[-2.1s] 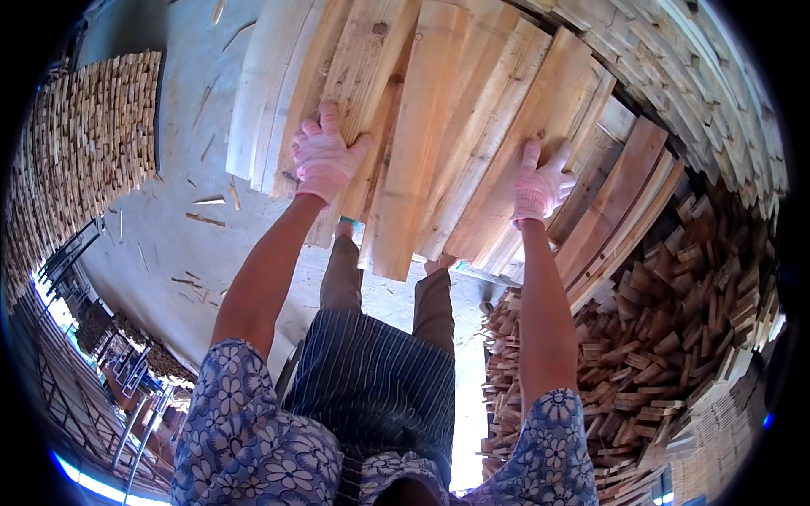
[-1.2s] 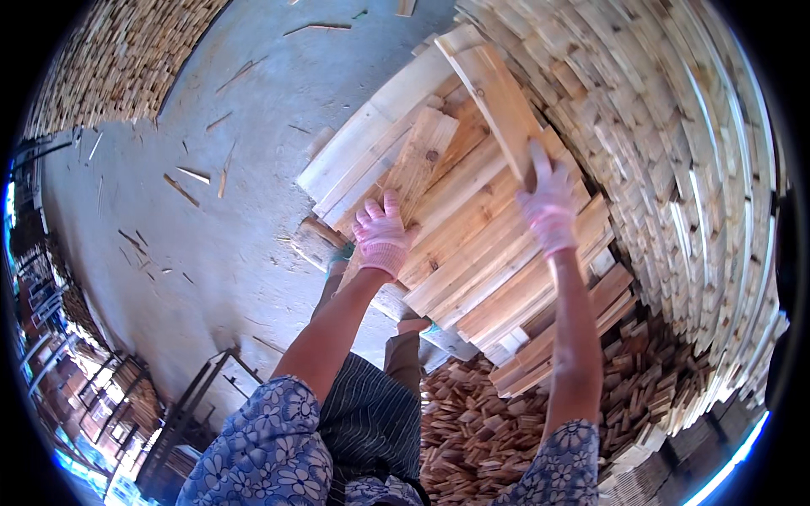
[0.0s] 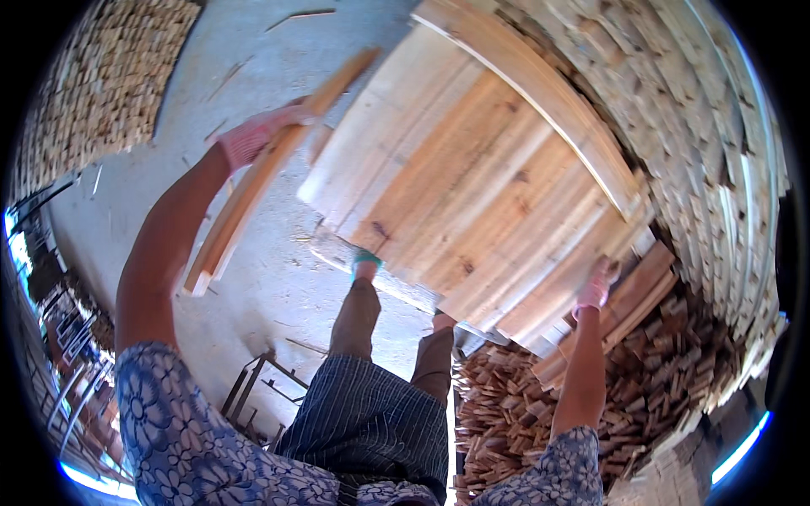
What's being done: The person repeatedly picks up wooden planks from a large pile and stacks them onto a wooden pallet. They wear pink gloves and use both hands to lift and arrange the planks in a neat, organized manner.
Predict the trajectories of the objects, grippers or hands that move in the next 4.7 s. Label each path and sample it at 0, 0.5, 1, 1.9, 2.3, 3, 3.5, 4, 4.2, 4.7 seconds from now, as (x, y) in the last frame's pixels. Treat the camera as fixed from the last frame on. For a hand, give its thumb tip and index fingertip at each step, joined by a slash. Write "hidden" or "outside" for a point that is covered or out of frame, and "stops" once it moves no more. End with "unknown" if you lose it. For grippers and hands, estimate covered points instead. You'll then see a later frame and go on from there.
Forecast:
knotty tan planks: (268, 164) (269, 156) (255, 186) (373, 268) (428, 290) (403, 230) (426, 240) (458, 259) stops
reddish-brown plank: (614, 310) (614, 310) (614, 310) (614, 310) (614, 310) (614, 310) (614, 310) (614, 310) (614, 310) (644, 331)
left hand: (310, 112)/(311, 101) (334, 118)/(338, 101) (257, 166)/(256, 135) (401, 282)/(404, 274) (446, 298)/(443, 284) (414, 289)/(399, 255) (398, 223)/(428, 200) (420, 234)/(450, 197) (544, 332)/(560, 296) (610, 330)/(619, 285)
right hand: (604, 257)/(616, 262) (613, 264)/(623, 269) (427, 157)/(385, 124) (409, 142)/(363, 104) (535, 265)/(566, 237) (456, 293)/(448, 258) (467, 281)/(460, 253) (542, 296)/(573, 272) (592, 330)/(629, 328) (606, 344)/(625, 341)

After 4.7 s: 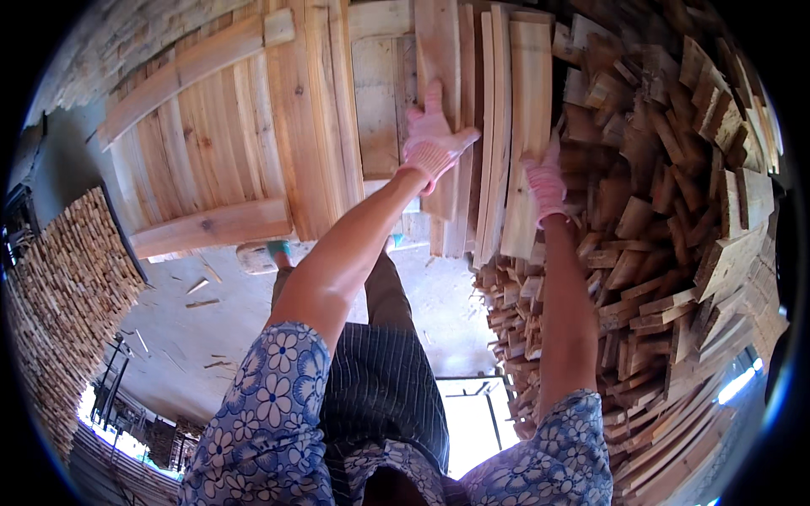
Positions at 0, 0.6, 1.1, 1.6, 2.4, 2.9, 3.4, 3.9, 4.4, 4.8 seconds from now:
reddish-brown plank: (438, 95) (373, 97) stops
narrow tan planks: (466, 152) (466, 152) (466, 128) (203, 178) (203, 159) (199, 162) (198, 162) (200, 128) stops
wide tan planks: (494, 133) (492, 117) (497, 102) (446, 104) (423, 96) stops
pale tan planks: (528, 133) (526, 113) (526, 113) (526, 113) (530, 128) (497, 119) (502, 117) (444, 154) (448, 162) (444, 154)
left hand: (472, 134)/(425, 84) (393, 134)/(373, 97) (455, 144)/(447, 116) (200, 169)/(183, 163) (225, 157)/(172, 142) (225, 156)/(175, 142) (223, 156)/(172, 143) (470, 73)/(475, 41) (505, 47)/(510, 11) (511, 42)/(520, 5)
right hand: (518, 152)/(550, 129) (458, 145)/(499, 113) (482, 137)/(509, 110) (425, 128)/(464, 95) (502, 142)/(539, 111) (474, 125)/(513, 95) (479, 121)/(511, 94) (431, 177)/(454, 149) (420, 174)/(443, 147) (419, 174)/(444, 147)

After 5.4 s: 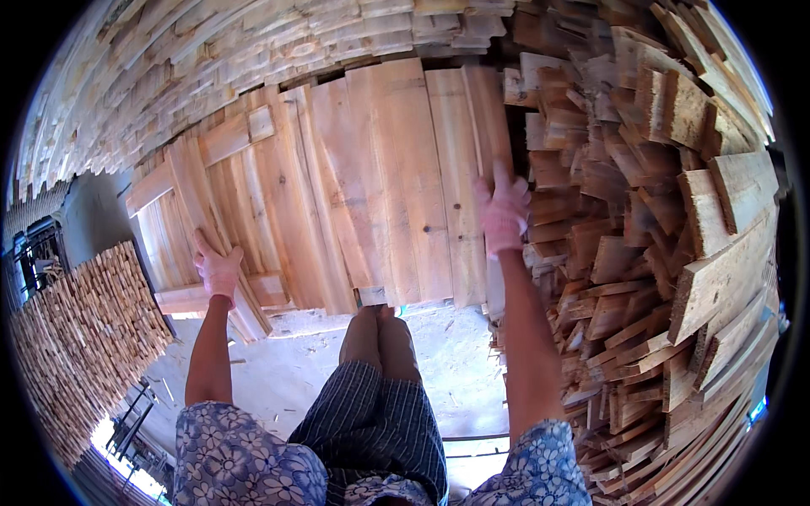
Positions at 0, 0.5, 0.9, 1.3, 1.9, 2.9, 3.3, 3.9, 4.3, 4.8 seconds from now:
narrow tan planks: (209, 234) (315, 203) (399, 148) (379, 192) (390, 132) (221, 237) (207, 226) (385, 321) (358, 355) (381, 274)
pale tan planks: (494, 177) (490, 175) (502, 194) (502, 194) (502, 194) (502, 194) (502, 194) hidden hidden hidden
narrow reddish plank: hidden hidden hidden hidden hidden (501, 172) (498, 173) (507, 183) (494, 149) (494, 149)
left hand: (235, 251)/(195, 231) (290, 267)/(283, 205) (365, 184)/(400, 133) (332, 238)/(363, 173) (347, 157)/(354, 135) (250, 274)/(219, 248) (218, 221)/(194, 220) (396, 331)/(404, 326) (382, 360)/(393, 340) (320, 320)/(304, 304)
right hand: (481, 181)/(497, 164) (493, 171)/(498, 151) (435, 295)/(437, 276) (391, 170)/(412, 167) (424, 111)/(425, 111) (483, 174)/(516, 145) (480, 169)/(512, 140) (484, 168)/(524, 135) (430, 276)/(433, 229) (427, 280)/(396, 261)

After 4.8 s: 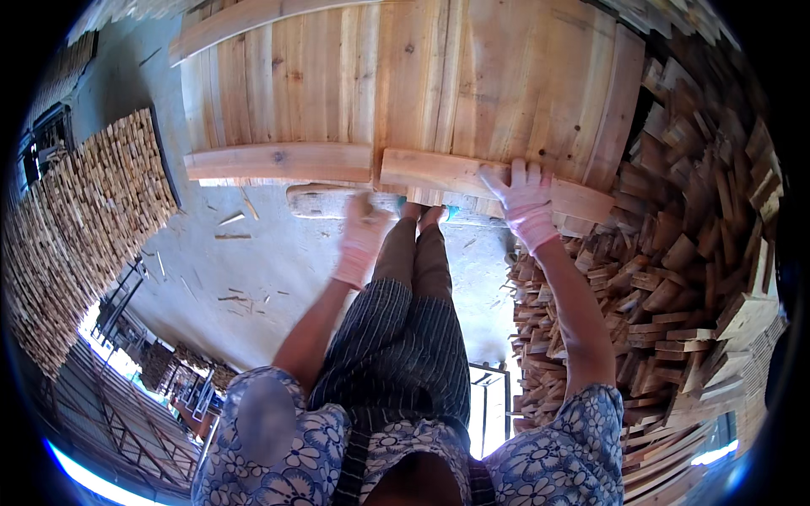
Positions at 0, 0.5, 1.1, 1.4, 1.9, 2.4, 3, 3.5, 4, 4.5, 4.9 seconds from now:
pair of pale planks: hidden (773, 256) (773, 266) (736, 301) (691, 342) (246, 149) (259, 104) (273, 95) (267, 100) stops
pair of rough tan planks: hidden (740, 286) (740, 286) (728, 297) (688, 301) (523, 150) (497, 114) (485, 103) (519, 46) (514, 40) (504, 38)
left hand: (388, 211)/(369, 191) (494, 194)/(489, 151) (733, 277)/(740, 219) (671, 327)/(669, 268) (587, 398)/(606, 323) (280, 264)/(252, 214) (270, 119)/(241, 107) (303, 114)/(259, 94) (295, 92)/(248, 79) stops
right hand: (510, 196)/(488, 169) (472, 209)/(475, 181) (687, 326)/(679, 305) (660, 322)/(659, 305) (678, 332)/(679, 319) (489, 269)/(554, 239) (475, 136)/(523, 97) (468, 123)/(504, 82) (530, 64)/(483, 25) (507, 54)/(463, 23) (498, 55)/(456, 25)

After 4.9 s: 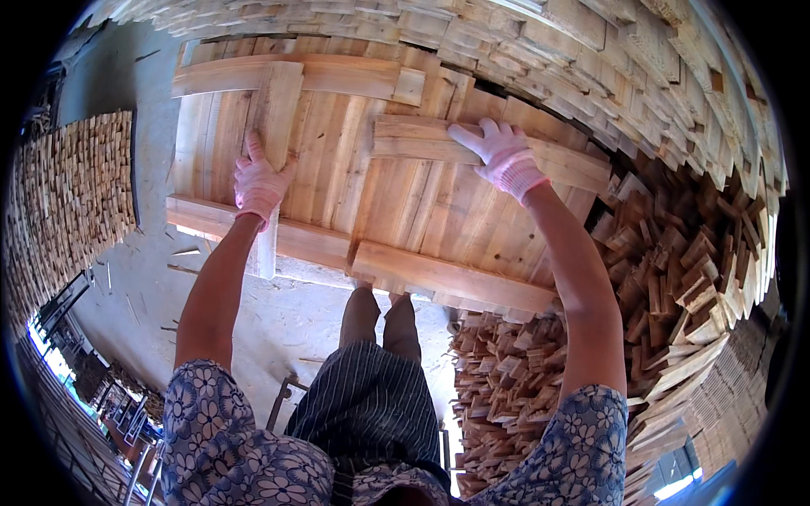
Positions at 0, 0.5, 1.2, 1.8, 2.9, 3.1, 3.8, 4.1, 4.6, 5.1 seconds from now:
pair of rough tan planks: (494, 148) (502, 145) (518, 145) stops
pale yellow plank: hidden hidden (683, 365) (694, 365) (451, 280) (448, 278) (471, 286) stops
left hand: (294, 156)/(248, 132) (290, 156)/(244, 130) (342, 160)/(314, 122) (656, 372)/(683, 350) (394, 281)/(418, 255) (381, 265)/(412, 244) (433, 309)/(463, 285) (500, 466)/(533, 452) outside outside
right hand: (485, 165)/(456, 129) (482, 149)/(452, 116) (412, 305)/(419, 273) (449, 372)/(467, 350) (444, 292)/(431, 263) (441, 296)/(426, 266) (429, 389)/(448, 367) outside outside outside

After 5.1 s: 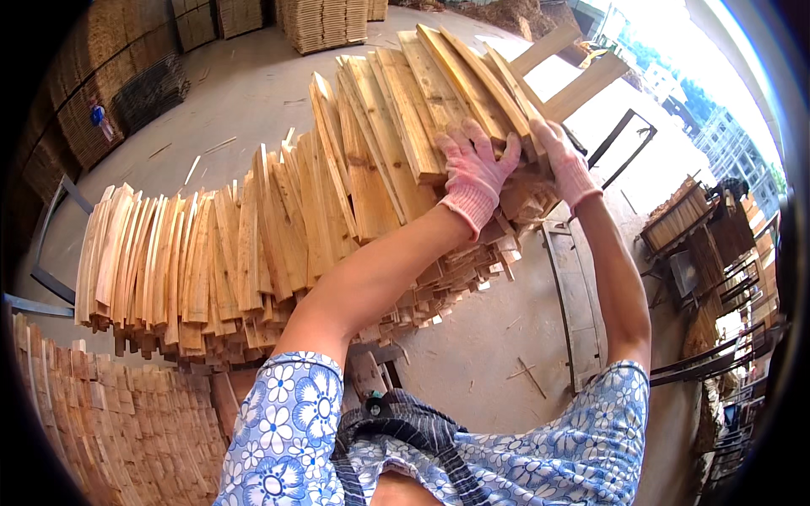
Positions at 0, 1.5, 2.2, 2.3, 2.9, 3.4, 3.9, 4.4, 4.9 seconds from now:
large bundle of planks: (475, 95) (427, 220) (294, 364) (287, 378) (276, 435) (275, 482) (275, 500) (275, 500) (279, 471)
left hand: (493, 166)/(510, 132) (388, 280)/(343, 255) (286, 420)/(276, 383) (283, 428)/(276, 395) (285, 446)/(281, 454) outside outside outside outside
right hand: (543, 135)/(536, 117) (463, 236)/(456, 219) (315, 335)/(304, 339) (301, 347)/(294, 354) (270, 420)/(263, 400) (288, 459)/(269, 434) (297, 491)/(274, 472) outside (304, 455)/(271, 438)

